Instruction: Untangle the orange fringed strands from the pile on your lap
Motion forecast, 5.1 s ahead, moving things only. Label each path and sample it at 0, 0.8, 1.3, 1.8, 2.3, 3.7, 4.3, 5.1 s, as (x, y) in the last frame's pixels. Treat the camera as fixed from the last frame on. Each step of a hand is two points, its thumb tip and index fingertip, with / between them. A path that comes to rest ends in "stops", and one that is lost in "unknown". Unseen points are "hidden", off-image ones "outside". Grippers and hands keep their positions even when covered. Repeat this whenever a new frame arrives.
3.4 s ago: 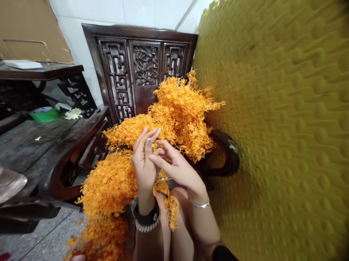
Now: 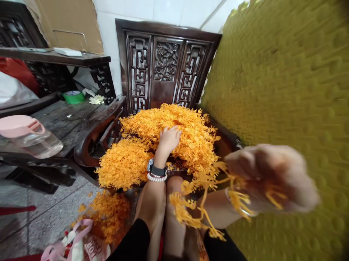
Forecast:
orange fringed strand: (213, 194) (168, 163) (185, 174) (173, 162) (175, 151) (178, 170) (179, 168) (184, 174)
left hand: (180, 131)/(181, 136) (181, 138)/(174, 147) (169, 137)/(167, 161) (152, 135)/(161, 138) (168, 134)/(163, 148) (148, 130)/(153, 133) (180, 146)/(178, 156) (145, 132)/(146, 143)
right hand: (271, 153)/(264, 174) (183, 134)/(182, 135) (201, 147)/(206, 162) (194, 135)/(191, 140) (189, 134)/(182, 131) (197, 131)/(185, 138) (177, 143)/(179, 142) (193, 129)/(198, 134)

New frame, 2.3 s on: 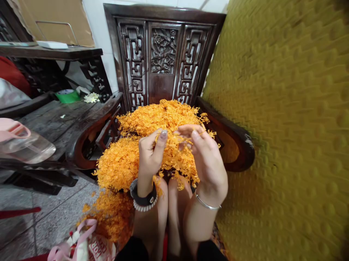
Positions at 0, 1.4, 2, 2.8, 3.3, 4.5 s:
orange fringed strand: (176, 152) (179, 178) (181, 173) (187, 180) (172, 151) (170, 170)
left hand: (166, 133)/(161, 149) (141, 130)/(147, 133) (181, 147)/(179, 157) (138, 132)/(142, 144) (147, 134)/(158, 134) (170, 135)/(170, 152)
right hand: (191, 132)/(183, 129) (201, 128)/(187, 136) (177, 144)/(180, 141) (197, 126)/(203, 132) (192, 130)/(200, 132) (172, 141)/(176, 146)

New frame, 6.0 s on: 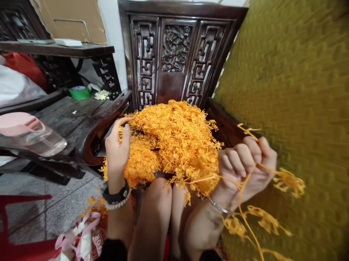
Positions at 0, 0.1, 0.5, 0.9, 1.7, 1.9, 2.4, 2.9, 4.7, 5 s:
orange fringed strand: (243, 190) (250, 193) (239, 206) (201, 174) (221, 203) (265, 209) (198, 174) (204, 171) (161, 169) (179, 156)
left hand: (129, 126)/(132, 120) (127, 133)/(131, 128) (127, 151)/(125, 141) (133, 148)/(141, 142) (212, 137)/(197, 163) (158, 148)/(164, 177) (181, 151)/(182, 170) (193, 150)/(196, 157) (136, 134)/(144, 160) (138, 136)/(142, 154)
right hand: (268, 137)/(261, 164) (280, 141)/(273, 169) (266, 137)/(258, 164) (226, 134)/(220, 153) (245, 158)/(241, 184) (283, 143)/(265, 167) (219, 133)/(218, 156) (227, 133)/(224, 156) (177, 166)/(184, 181) (181, 153)/(182, 173)

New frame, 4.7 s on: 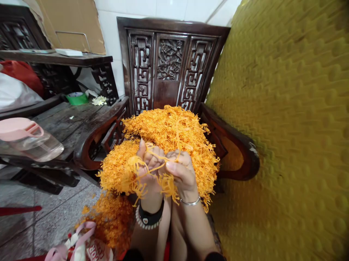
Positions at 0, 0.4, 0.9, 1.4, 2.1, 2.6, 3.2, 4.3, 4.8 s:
orange fringed strand: (158, 167) (174, 155) (176, 158) (198, 142) (203, 161) (182, 166) (180, 160) (205, 157) (200, 153)
left hand: (136, 135)/(142, 160) (136, 137)/(141, 154) (161, 150)/(164, 163) unknown
right hand: (172, 163)/(180, 178) (175, 151)/(177, 169) (167, 158)/(179, 170) (208, 150)/(205, 163) (190, 164)/(202, 171) (174, 182)/(187, 180) (178, 146)/(186, 162) (215, 146)/(221, 166) (208, 143)/(214, 163)

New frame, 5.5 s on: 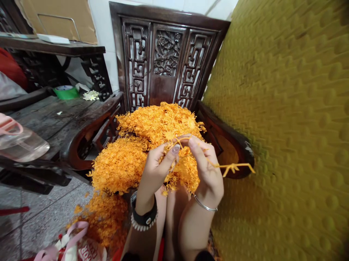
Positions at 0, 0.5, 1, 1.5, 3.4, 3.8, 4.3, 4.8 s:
orange fringed strand: (191, 149) (196, 152) (216, 147) (203, 151) (192, 156) (201, 166) (203, 161) (207, 161)
left hand: (178, 146)/(175, 162) (177, 150)/(174, 174) (159, 143)/(163, 154) (192, 160)/(190, 159) (166, 147)/(163, 169) (122, 138)/(129, 153) (113, 149)/(112, 144) (119, 141)/(111, 128)
right hand: (188, 140)/(179, 147) (195, 133)/(192, 149) (211, 133)/(207, 149) (190, 141)/(190, 147) (188, 147)/(195, 163) (240, 140)/(223, 161) (225, 129)/(219, 159) (241, 128)/(217, 148)

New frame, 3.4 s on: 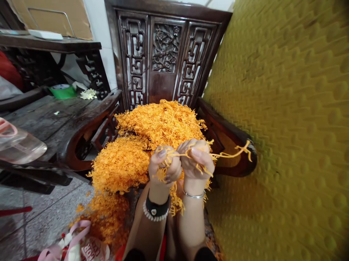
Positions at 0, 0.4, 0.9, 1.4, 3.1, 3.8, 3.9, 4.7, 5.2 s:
orange fringed strand: (194, 156) (203, 166) (205, 161) (209, 161) (198, 156) (210, 144) (206, 143) (189, 150) (221, 153)
left hand: (166, 148)/(163, 169) (119, 138)/(127, 153) (112, 149)/(111, 144) (117, 141)/(109, 128) (179, 143)/(176, 145) (171, 139)/(180, 140) (176, 141)/(184, 143) (165, 140)/(180, 138) (130, 141)/(124, 143)
right hand: (189, 147)/(196, 163) (245, 138)/(226, 161) (229, 127)/(222, 158) (246, 126)/(220, 148) (265, 243)/(211, 161) (250, 189)/(207, 141) unknown

